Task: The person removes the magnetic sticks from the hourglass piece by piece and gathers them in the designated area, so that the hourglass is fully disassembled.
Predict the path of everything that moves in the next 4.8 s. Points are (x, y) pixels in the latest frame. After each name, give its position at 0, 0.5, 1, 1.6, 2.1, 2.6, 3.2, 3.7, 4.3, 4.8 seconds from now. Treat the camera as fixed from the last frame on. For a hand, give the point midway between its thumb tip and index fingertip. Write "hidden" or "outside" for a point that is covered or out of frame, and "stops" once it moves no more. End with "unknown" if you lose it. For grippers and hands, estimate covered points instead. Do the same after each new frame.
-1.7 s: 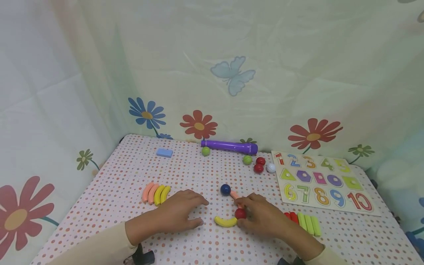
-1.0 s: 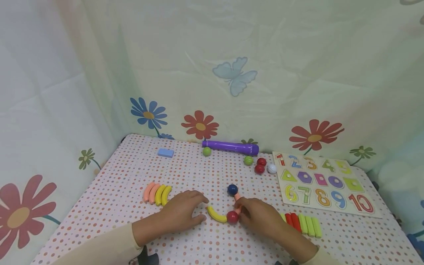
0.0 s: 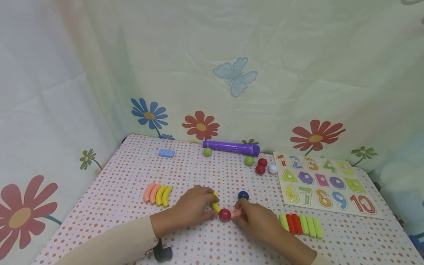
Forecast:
yellow curved magnetic stick: (216, 205) (215, 205) (213, 204) (198, 200) (185, 198) (175, 197) (172, 198) stops
red magnetic ball: (225, 215) (225, 215) (225, 214) (225, 214) (225, 214) (225, 214) (225, 214) (232, 221) stops
dark blue magnetic ball: (243, 196) (244, 196) (244, 196) (244, 196) (244, 196) (244, 196) (243, 196) (235, 193) (230, 193) (230, 192)
left hand: (227, 209) (228, 208) (226, 205) (210, 199) (197, 199) (187, 197) (185, 199) (197, 200) (230, 220) (241, 222)

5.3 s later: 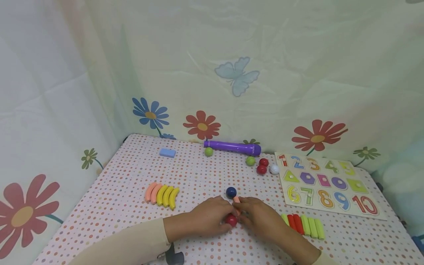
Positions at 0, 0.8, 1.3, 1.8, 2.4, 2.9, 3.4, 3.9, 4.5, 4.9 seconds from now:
red magnetic ball: (231, 220) (225, 223) (212, 190) (203, 168) (200, 154) stops
left hand: (244, 222) (236, 226) (223, 192) (213, 169) (210, 155) (209, 152) (209, 154) (214, 154) (235, 184) (240, 193)

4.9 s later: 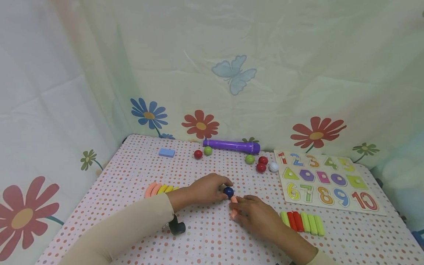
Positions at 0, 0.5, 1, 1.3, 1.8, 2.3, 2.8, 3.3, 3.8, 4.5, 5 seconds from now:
dark blue magnetic ball: (229, 192) (229, 192) (223, 179) (214, 167) (196, 152) (189, 151) stops
pink curved magnetic stick: (235, 208) (234, 207) (234, 208) (234, 208) (233, 208) (233, 208) (233, 207) (236, 208) (241, 210) (245, 213) (240, 213)
left hand: (239, 191) (239, 193) (234, 180) (225, 167) (206, 152) (199, 151) (199, 151) (201, 147) (231, 184) (259, 212) (254, 213)

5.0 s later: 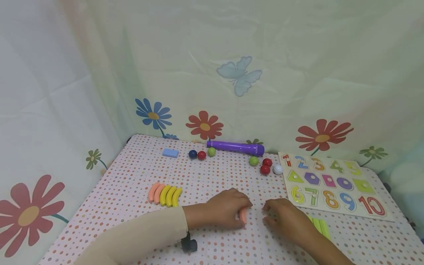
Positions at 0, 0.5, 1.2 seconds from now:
pink curved magnetic stick: (243, 216) (226, 210) hidden
left hand: (257, 215) (240, 208) unknown

